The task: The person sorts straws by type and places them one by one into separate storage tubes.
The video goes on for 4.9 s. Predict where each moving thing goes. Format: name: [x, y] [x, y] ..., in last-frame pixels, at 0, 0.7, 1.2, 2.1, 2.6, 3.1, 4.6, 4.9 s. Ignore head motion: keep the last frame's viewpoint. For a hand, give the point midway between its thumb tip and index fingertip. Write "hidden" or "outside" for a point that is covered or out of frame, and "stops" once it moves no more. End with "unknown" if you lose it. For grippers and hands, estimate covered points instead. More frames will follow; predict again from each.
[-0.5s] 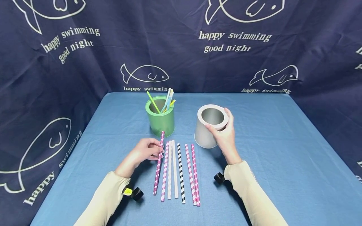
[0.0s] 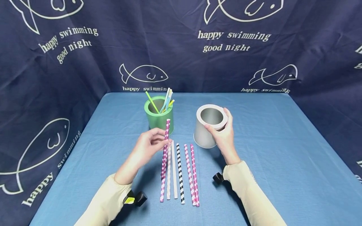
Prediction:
purple polka-dot straw: [166, 150] [177, 120] [189, 111] [205, 109] [205, 112] [206, 114] [218, 122] [218, 122]
left hand: [172, 139] [179, 116] [192, 109] [210, 108] [210, 109] [205, 107] [164, 155] [167, 161]

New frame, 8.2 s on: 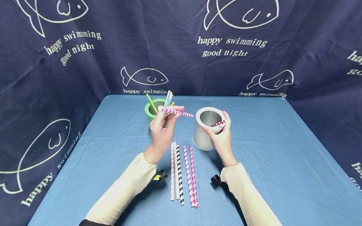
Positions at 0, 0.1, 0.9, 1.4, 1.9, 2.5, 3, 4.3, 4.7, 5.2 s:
pink and white striped straw: [177, 112] [181, 113] [202, 110] [203, 110] [203, 116] stops
left hand: [183, 113] [186, 113] [209, 109] [210, 110] [209, 111] [209, 109] [205, 108] [175, 145] [175, 150] [175, 152]

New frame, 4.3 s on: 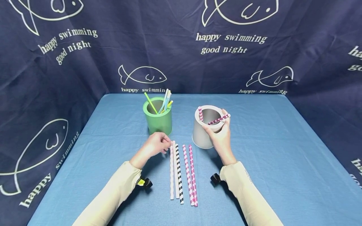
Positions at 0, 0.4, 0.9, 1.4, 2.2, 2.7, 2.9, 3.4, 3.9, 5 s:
pale pink patterned straw: [171, 170] [171, 170] [171, 170] [173, 171] [171, 168] [167, 157] [167, 156] [169, 152] [174, 141] [180, 113]
left hand: [174, 144] [173, 149] [174, 151] [175, 152] [177, 151] [174, 139] [174, 138] [176, 138] [180, 132] [183, 112]

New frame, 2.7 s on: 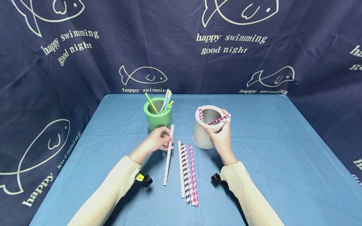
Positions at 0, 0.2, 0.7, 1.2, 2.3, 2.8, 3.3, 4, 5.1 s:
pale pink patterned straw: [169, 155] [169, 154] [170, 150] [175, 139] [181, 111] [193, 110] [198, 110] [199, 118] [199, 118]
left hand: [175, 138] [175, 137] [177, 137] [181, 131] [184, 111] [199, 107] [205, 109] [200, 110] [183, 129]

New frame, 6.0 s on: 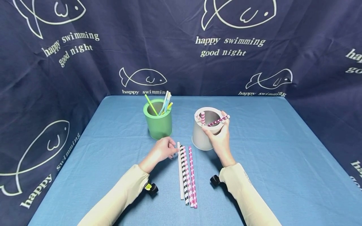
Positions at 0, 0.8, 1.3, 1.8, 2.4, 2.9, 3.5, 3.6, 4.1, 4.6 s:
plain light pink straw: [180, 170] [181, 170] [181, 170] [180, 169] [176, 161] [174, 155] [176, 145] [176, 143] [178, 123] [189, 122]
left hand: [180, 149] [184, 158] [185, 159] [186, 157] [181, 149] [178, 143] [182, 136] [182, 133] [182, 122] [194, 124]

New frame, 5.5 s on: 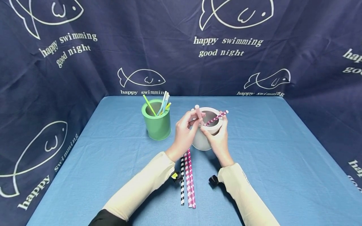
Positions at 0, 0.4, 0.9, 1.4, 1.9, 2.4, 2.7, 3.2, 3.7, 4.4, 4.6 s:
left hand: [206, 117] [206, 117] [205, 117] [200, 121] [196, 132] [189, 145] [186, 153] [186, 159] [187, 160] [187, 159] [186, 157]

